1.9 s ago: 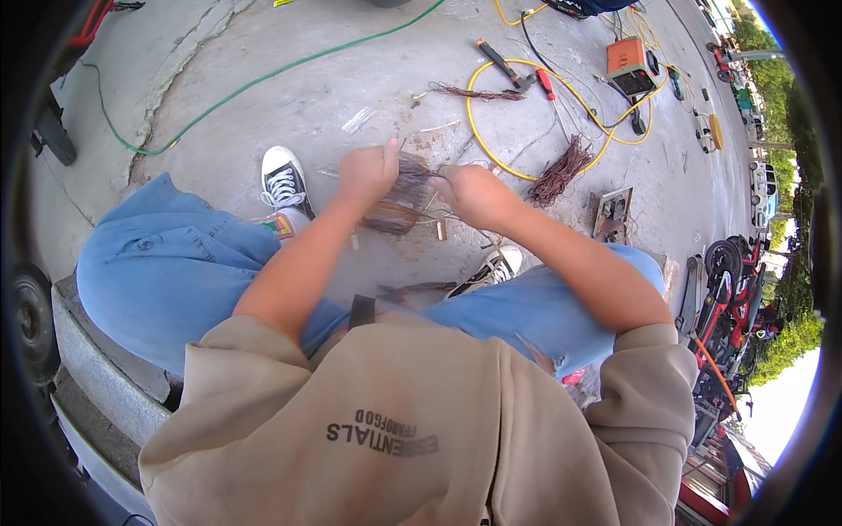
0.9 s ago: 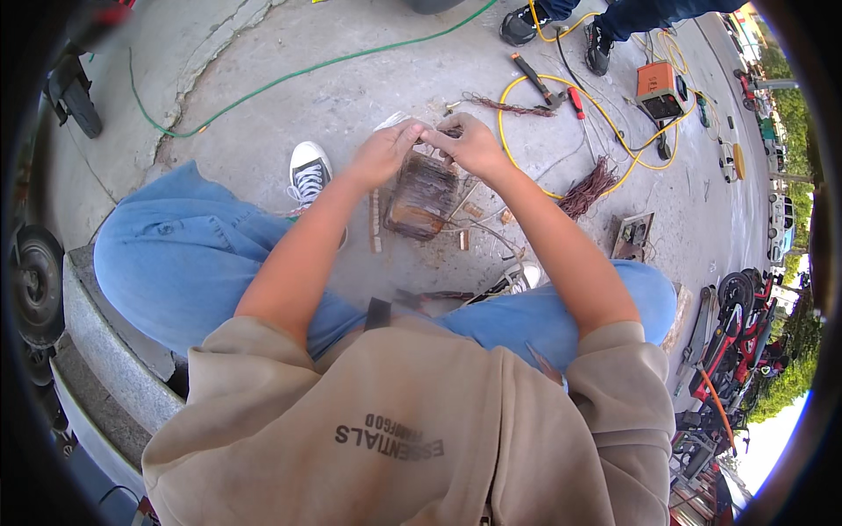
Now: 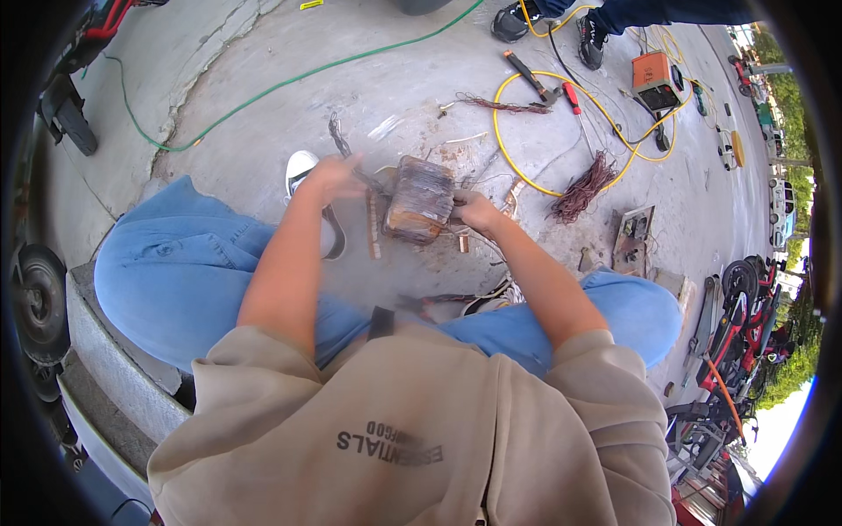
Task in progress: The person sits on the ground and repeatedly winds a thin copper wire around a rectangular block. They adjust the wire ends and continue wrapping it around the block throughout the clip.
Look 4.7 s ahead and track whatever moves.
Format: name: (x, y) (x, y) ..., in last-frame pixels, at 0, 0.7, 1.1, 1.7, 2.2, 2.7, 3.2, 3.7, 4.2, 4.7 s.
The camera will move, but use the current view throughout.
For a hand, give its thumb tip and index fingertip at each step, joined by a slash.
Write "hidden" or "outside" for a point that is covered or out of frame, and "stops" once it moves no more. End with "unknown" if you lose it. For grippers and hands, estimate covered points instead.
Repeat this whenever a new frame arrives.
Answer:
bundle of thin dark copper wire: (358, 168) (458, 210) (484, 211) (449, 144) (377, 130) (344, 186) (447, 207) (586, 201) (556, 140) (590, 139)
left hand: (363, 153)/(356, 166) (387, 179)/(389, 193) (455, 190)/(457, 183) (450, 114)/(433, 109) (370, 129)/(354, 151) (348, 182)/(334, 194) (391, 197)/(391, 196) (438, 169)/(439, 147) (467, 124)/(476, 137) (483, 189)/(472, 205)
right hand: (447, 212)/(438, 202) (453, 217)/(454, 209) (522, 222)/(528, 212) (469, 147)/(489, 149) (437, 183)/(445, 160) (448, 213)/(447, 214) (436, 216)/(428, 208) (616, 203)/(621, 207) (624, 153)/(623, 181) (658, 148)/(649, 171)

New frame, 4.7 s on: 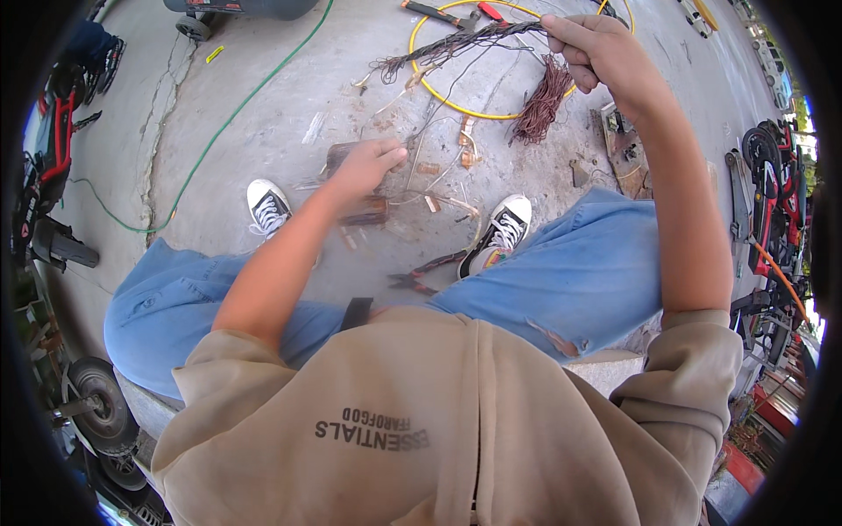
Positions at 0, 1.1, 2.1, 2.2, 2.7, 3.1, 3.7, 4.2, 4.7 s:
bundle of thin dark copper wire: (471, 39) (266, 124) (284, 156) (270, 170) (292, 172) (328, 181) (402, 184) (400, 186) (448, 169)
left hand: (407, 143)/(404, 163) (185, 107)/(193, 104) (291, 167)/(286, 154) (274, 181)/(272, 167) (283, 175)/(282, 179) (324, 183)/(324, 186) (361, 177)/(358, 177) (346, 181)/(343, 180) (323, 168)/(320, 176)
right hand: (556, 9)/(564, 40) (335, 147)/(342, 162) (292, 174)/(295, 158) (327, 192)/(328, 141) (370, 194)/(356, 134) (375, 178)/(405, 137) (394, 182)/(389, 169) (382, 167)/(380, 163) (474, 155)/(479, 153)

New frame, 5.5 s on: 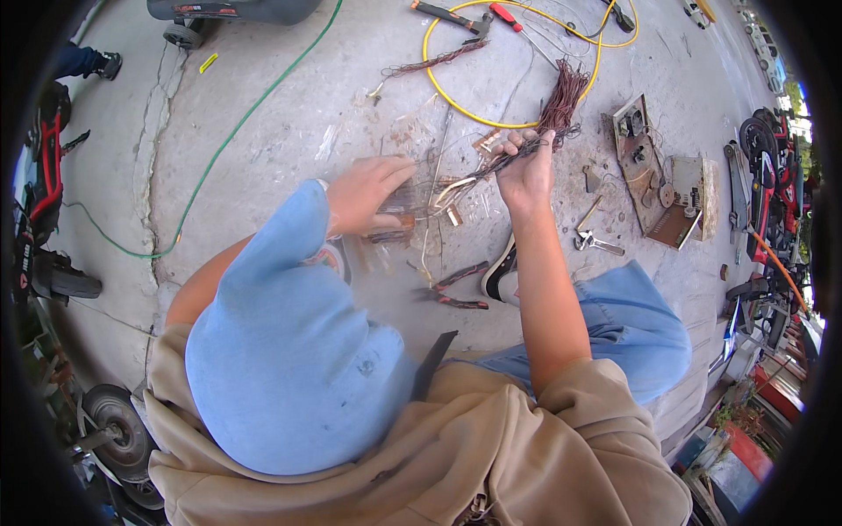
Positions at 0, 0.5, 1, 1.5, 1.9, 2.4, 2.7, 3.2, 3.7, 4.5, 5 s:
bundle of thin dark copper wire: (507, 158) (608, 149) (512, 25) (286, 138) (281, 174) (261, 177) (265, 203) (345, 205) (426, 205) (448, 169) (300, 167)
left hand: (393, 221)/(413, 170) (398, 236)/(419, 187) (338, 130)/(345, 139) (235, 90)/(257, 122) (241, 94)/(248, 121) (302, 159)/(304, 127) (300, 200)/(305, 191) (342, 217)/(339, 213) (368, 217)/(368, 211) (421, 216)/(426, 151) (272, 130)/(285, 151)
right hand: (549, 131)/(525, 135) (647, 103)/(634, 122) (588, 20)/(589, 31) (357, 140)/(336, 155) (312, 222)/(328, 210) (297, 216)/(316, 209) (345, 173)/(354, 156) (411, 201)/(404, 195) (412, 198)/(404, 198) (489, 143)/(486, 134) (349, 193)/(368, 149)

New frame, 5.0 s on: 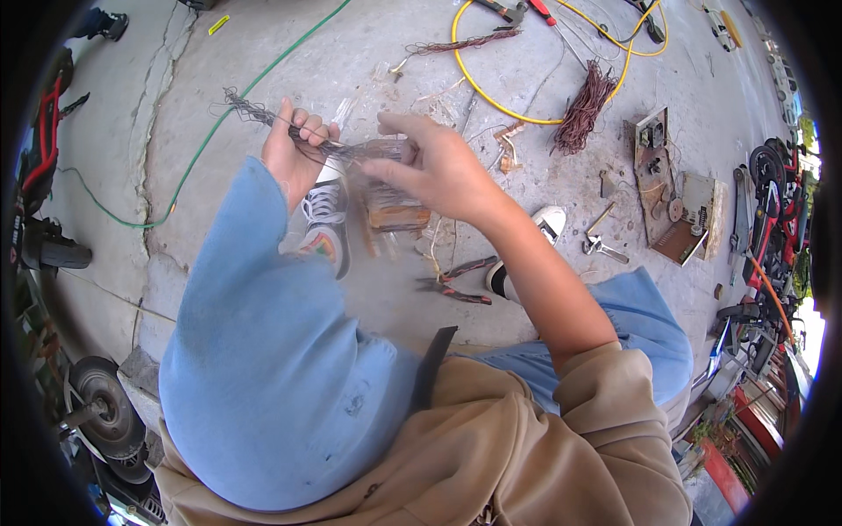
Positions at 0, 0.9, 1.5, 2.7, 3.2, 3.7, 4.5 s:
bundle of thin dark copper wire: (313, 139) (342, 189) (438, 192) (436, 194) (436, 188) (467, 173) (626, 149)
left hand: (285, 96)/(298, 121) (333, 208)/(323, 186) (363, 193)/(355, 195) (365, 198)/(374, 186) (351, 202)/(353, 176) (355, 188)/(358, 177) (454, 171)/(435, 184)
right hand: (370, 176)/(394, 128) (365, 174)/(366, 158) (421, 188)/(412, 186) (410, 196)/(403, 193) (419, 187)/(415, 184) (496, 162)/(502, 165) (703, 165)/(712, 170)

